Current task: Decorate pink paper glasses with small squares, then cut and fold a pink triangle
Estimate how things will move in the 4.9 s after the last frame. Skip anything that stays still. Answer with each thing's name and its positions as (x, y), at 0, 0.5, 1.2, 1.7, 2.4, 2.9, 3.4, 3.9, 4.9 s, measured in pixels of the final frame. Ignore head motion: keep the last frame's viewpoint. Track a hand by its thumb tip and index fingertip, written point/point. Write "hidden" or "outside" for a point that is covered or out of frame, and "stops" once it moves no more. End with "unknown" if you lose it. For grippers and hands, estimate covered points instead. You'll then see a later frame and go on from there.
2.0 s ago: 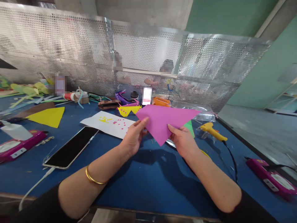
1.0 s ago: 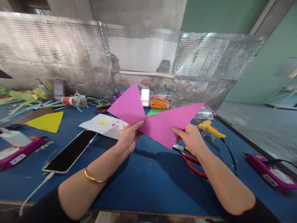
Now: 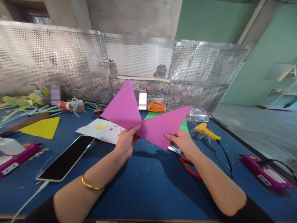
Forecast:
large pink paper sheet: (143, 126) (144, 127) (146, 130) (144, 127) (148, 128) (164, 126) (167, 129) (167, 130) (164, 129)
left hand: (142, 126)/(139, 125) (142, 127)/(139, 126) (144, 128)/(142, 126) (142, 127)/(140, 125) (146, 128)/(143, 127) (134, 121)/(134, 122) (137, 124)/(136, 123) (129, 120)/(130, 121) (149, 133)/(147, 130)
right hand: (163, 135)/(164, 136) (173, 124)/(172, 125) (190, 118)/(191, 122) (192, 114)/(181, 120) (157, 135)/(155, 137) (179, 124)/(182, 125) (170, 131)/(172, 128) (171, 130)/(173, 128) (173, 127)/(174, 125)

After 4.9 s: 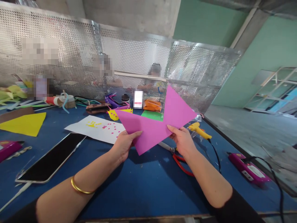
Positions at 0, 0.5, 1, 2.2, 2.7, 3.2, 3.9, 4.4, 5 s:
large pink paper sheet: (159, 128) (156, 126) (157, 126) (157, 143) (144, 147) (161, 132) (149, 136) (137, 132) (133, 130)
left hand: (144, 132)/(142, 129) (141, 130)/(139, 127) (141, 130)/(139, 126) (157, 138)/(156, 139) (146, 134)/(143, 135) (143, 128)/(147, 132) (145, 140)/(143, 138) (133, 133)/(133, 132) (130, 133)/(131, 131)
right hand: (168, 126)/(169, 124) (170, 124)/(173, 124) (170, 124)/(172, 124) (162, 128)/(158, 121) (163, 140)/(152, 134) (163, 140)/(160, 132) (168, 139)/(165, 138) (186, 160)/(178, 150) (190, 162)/(177, 148)

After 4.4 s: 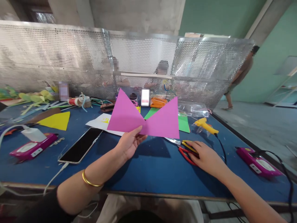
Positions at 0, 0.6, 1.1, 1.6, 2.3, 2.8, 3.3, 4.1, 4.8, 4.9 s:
large pink paper sheet: (145, 126) (142, 124) (140, 121) (142, 115) (127, 108) (145, 124) (143, 123) (137, 121) (140, 122) (141, 122)
scissors with red and yellow handles: (184, 147) (184, 147) (192, 139) (195, 129) (174, 118) (185, 121) (183, 124) (171, 144) (172, 142) (172, 142)
left hand: (142, 127)/(142, 126) (139, 127)/(140, 125) (138, 124)/(138, 122) (137, 119)/(137, 118) (155, 135)/(146, 131) (154, 145)/(153, 134) (149, 128)/(146, 127) (140, 124)/(138, 125) (142, 126)/(141, 127) (143, 126)/(142, 128)
right hand: (191, 152)/(183, 143) (195, 154)/(183, 141) (184, 140)/(185, 134) (178, 129)/(186, 125) (166, 116)/(169, 113) (173, 121)/(178, 118) (172, 125)/(177, 122) (170, 158)/(167, 150) (167, 149)/(169, 149) (167, 148)/(170, 149)

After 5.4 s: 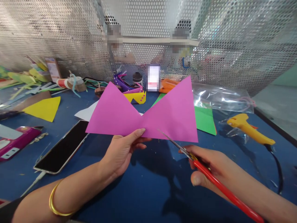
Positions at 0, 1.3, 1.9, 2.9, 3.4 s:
large pink paper sheet: (143, 121) (142, 121) (148, 125) (146, 126) (127, 121)
scissors with red and yellow handles: (193, 159) (191, 161) (190, 162) (187, 163) (184, 164)
left hand: (147, 130)/(145, 131) (146, 130)/(144, 132) (150, 134)/(149, 136) (154, 138)/(153, 142) (153, 139)/(152, 142)
right hand: (187, 176)/(189, 169) (178, 174)/(184, 168) (178, 177)/(187, 170) (176, 182)/(182, 170) (174, 178)/(174, 170)

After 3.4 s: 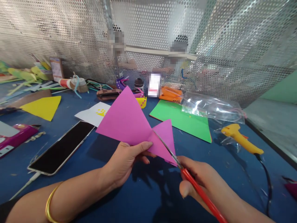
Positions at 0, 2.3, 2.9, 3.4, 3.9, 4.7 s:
large pink paper sheet: (130, 124) (130, 120) (130, 121) (133, 125) (127, 118) (108, 113)
scissors with red and yellow handles: (182, 168) (185, 174) (184, 172) (182, 172) (197, 163) (194, 165)
left hand: (154, 143)/(153, 145) (155, 145)/(153, 146) (155, 146)/(154, 149) (155, 146)/(154, 148) (151, 141)/(150, 139) (137, 127)/(134, 123)
right hand: (173, 182)/(173, 175) (195, 197)/(185, 189) (172, 181)/(176, 184) (168, 182)/(177, 183) (207, 167)/(177, 158) (191, 166)/(193, 150)

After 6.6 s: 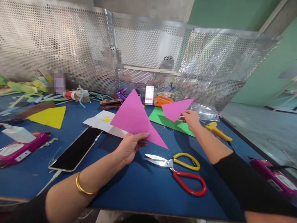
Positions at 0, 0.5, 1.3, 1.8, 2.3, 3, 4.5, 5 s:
large pink paper sheet: (135, 118) (130, 116) (148, 127) (151, 130) (152, 130) (142, 120) (133, 112) (133, 114)
scissors with red and yellow handles: (176, 167) (176, 167) (176, 167) (176, 167) (176, 167) (176, 167) (193, 143) (196, 141)
left hand: (151, 133)/(148, 131) (151, 133)/(148, 132) (145, 127)/(143, 122) (147, 130)/(145, 125) (148, 130)/(146, 125) (141, 123)/(138, 118) (131, 114)/(130, 110) (134, 115)/(131, 111)
right hand: (179, 110)/(179, 110) (155, 127)/(157, 132) (194, 114)/(187, 115) (176, 126)/(174, 129) (177, 125)/(176, 130) (176, 154)/(174, 149) (190, 153)/(186, 138) (192, 152)/(190, 136)

